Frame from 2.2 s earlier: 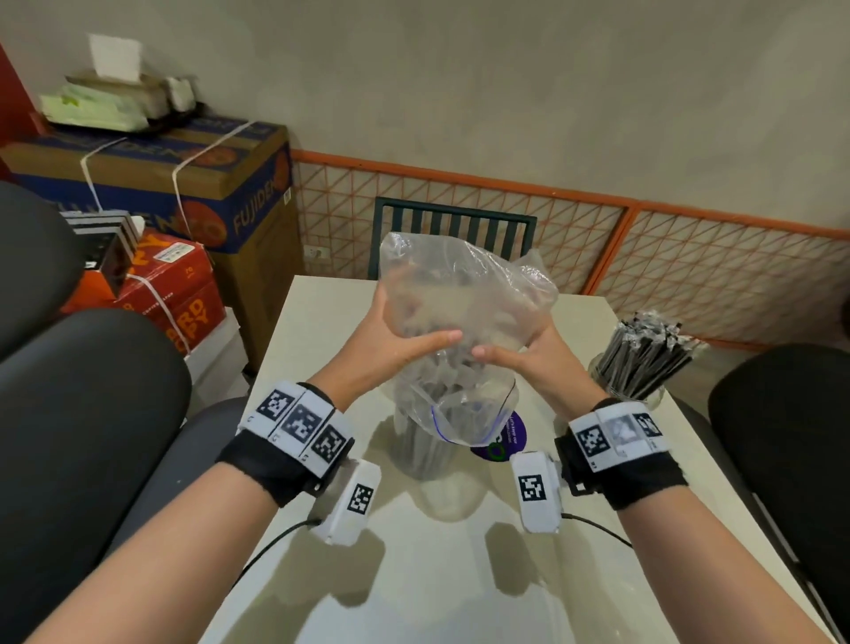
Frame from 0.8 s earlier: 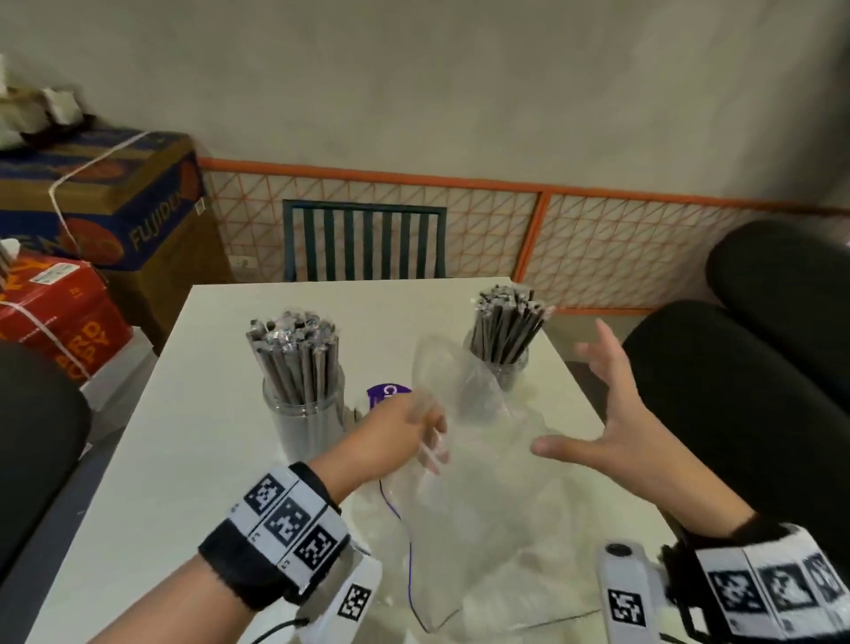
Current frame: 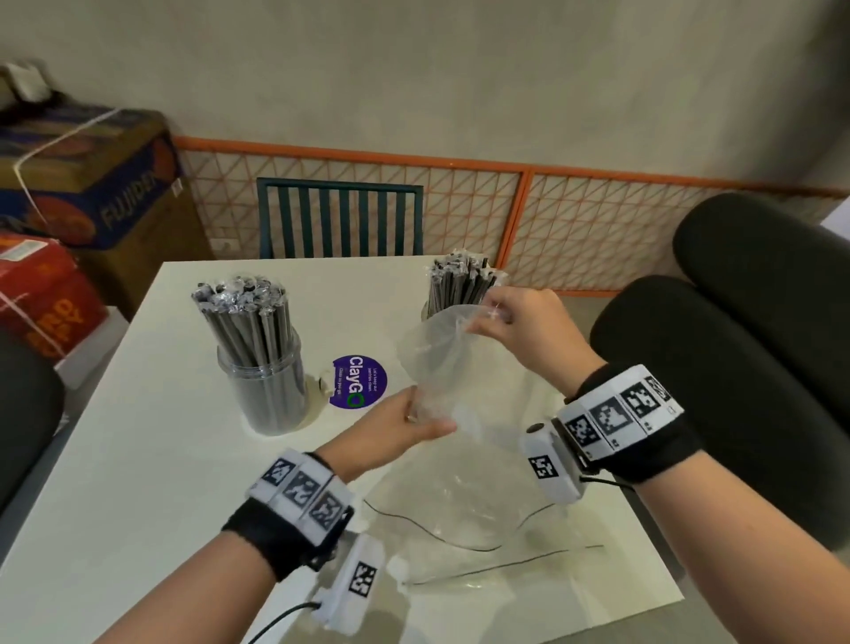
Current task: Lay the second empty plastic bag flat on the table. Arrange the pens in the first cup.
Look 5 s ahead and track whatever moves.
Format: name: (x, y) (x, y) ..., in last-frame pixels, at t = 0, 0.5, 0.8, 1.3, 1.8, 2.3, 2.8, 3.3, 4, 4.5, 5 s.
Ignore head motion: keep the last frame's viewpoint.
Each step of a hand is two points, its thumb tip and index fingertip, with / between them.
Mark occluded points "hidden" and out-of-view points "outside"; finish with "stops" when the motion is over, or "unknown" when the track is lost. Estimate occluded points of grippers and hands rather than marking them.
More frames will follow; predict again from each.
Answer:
clear plastic zip bag: (458, 425) (457, 407) (471, 424) (486, 469) (471, 485) stops
bunch of wrapped black pens: (460, 289) (460, 289) (460, 289) (460, 289) (460, 289) (460, 289) (457, 303) (453, 309) (447, 305) stops
left hand: (458, 417)/(450, 403) (397, 380)/(412, 377) (430, 447)/(413, 450) (463, 477)/(455, 409) (472, 493)/(457, 448) (431, 308)/(401, 264) (501, 285)/(448, 273) (465, 318)/(426, 266) (453, 305)/(447, 273) (456, 275)/(456, 265) (461, 292)/(452, 264)
right hand: (462, 320)/(483, 316) (513, 461)/(536, 472) (550, 445)/(570, 479) (516, 514)/(524, 432) (509, 510)/(499, 451) (453, 344)/(516, 298) (461, 281)/(484, 264) (448, 339)/(483, 293) (461, 324)/(479, 280) (451, 285)/(454, 261) (448, 296)/(457, 273)

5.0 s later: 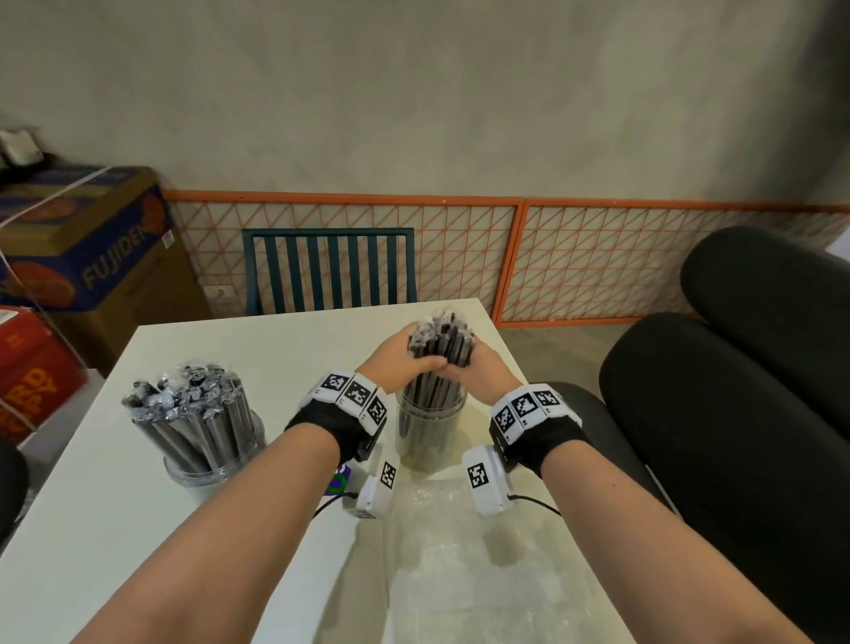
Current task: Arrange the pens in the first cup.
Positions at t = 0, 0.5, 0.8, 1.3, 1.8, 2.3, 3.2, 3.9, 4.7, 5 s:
bunch of wrapped black pens: (436, 372) (436, 376) (434, 378) (431, 375) (428, 382) stops
left hand: (447, 363)/(437, 329) (451, 371)/(438, 327) (435, 394)/(420, 327) (437, 362)/(438, 334) (453, 390)/(436, 346) (429, 382)/(430, 355) (433, 394)/(433, 357) (440, 392)/(437, 353) (446, 402)/(434, 356) (452, 403)/(436, 353)
right hand: (433, 368)/(443, 338) (442, 366)/(446, 345) (448, 396)/(447, 341) (437, 372)/(443, 342) (413, 409)/(430, 338) (426, 398)/(435, 355) (445, 399)/(437, 367) (428, 394)/(441, 347) (433, 406)/(445, 356) (433, 403)/(448, 352)

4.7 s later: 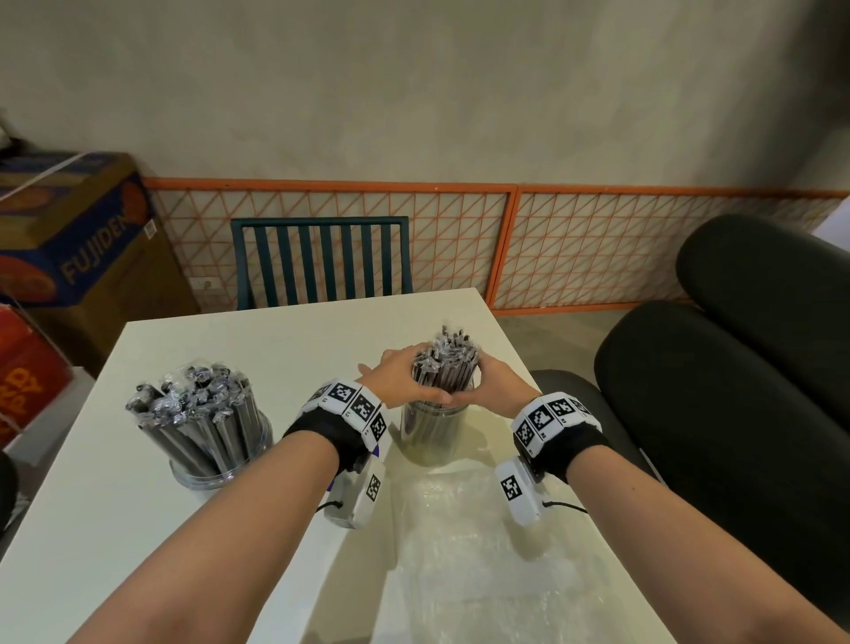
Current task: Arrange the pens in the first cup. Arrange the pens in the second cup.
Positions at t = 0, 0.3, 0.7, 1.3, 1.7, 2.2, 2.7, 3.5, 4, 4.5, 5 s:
left hand: (457, 397)/(441, 350) (466, 398)/(444, 348) (460, 375)/(451, 341) (453, 388)/(442, 352) (448, 393)/(422, 357) (446, 397)/(423, 344) (422, 418)/(386, 371) (215, 438)/(196, 371) (185, 464)/(191, 368) (190, 455)/(187, 371) (190, 447)/(184, 371)
right hand: (443, 401)/(452, 350) (443, 398)/(455, 345) (432, 385)/(444, 332) (440, 396)/(444, 344) (436, 404)/(446, 352) (447, 404)/(456, 345) (473, 428)/(487, 378) (194, 462)/(247, 371) (207, 472)/(239, 373) (216, 468)/(267, 365) (221, 474)/(240, 375)

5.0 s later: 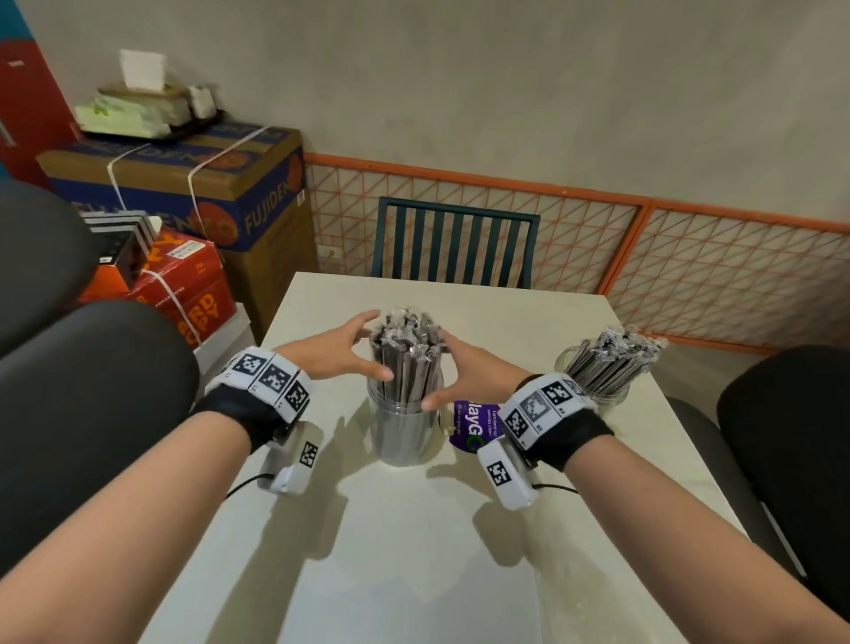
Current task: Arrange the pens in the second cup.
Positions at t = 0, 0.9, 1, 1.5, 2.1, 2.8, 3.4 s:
left hand: (396, 375)/(385, 315) (424, 380)/(402, 323) (423, 362)/(400, 317) (413, 387)/(380, 321) (418, 372)/(405, 312) (419, 379)/(404, 321) (403, 396)/(366, 350)
right hand: (416, 404)/(427, 327) (407, 398)/(422, 329) (405, 381)/(418, 326) (396, 399)/(423, 323) (403, 385)/(440, 307) (406, 395)/(421, 333) (425, 404)/(444, 339)

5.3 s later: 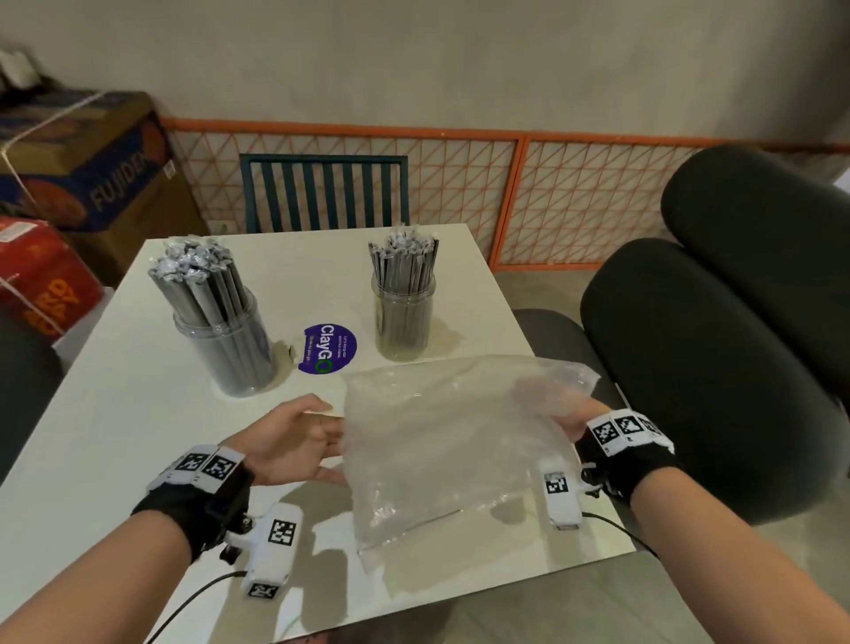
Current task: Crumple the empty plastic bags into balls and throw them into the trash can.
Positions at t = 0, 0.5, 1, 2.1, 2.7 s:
clear plastic zip bag: (458, 438) (403, 422) (396, 421) (373, 369) (364, 371)
clear plastic zip bag: (458, 458) (408, 449) (397, 437) (374, 380) (365, 383)
left hand: (351, 416)/(371, 431) (393, 439)/(397, 433) (380, 435)/(392, 413) (364, 361)/(378, 346) (331, 376)/(321, 371)

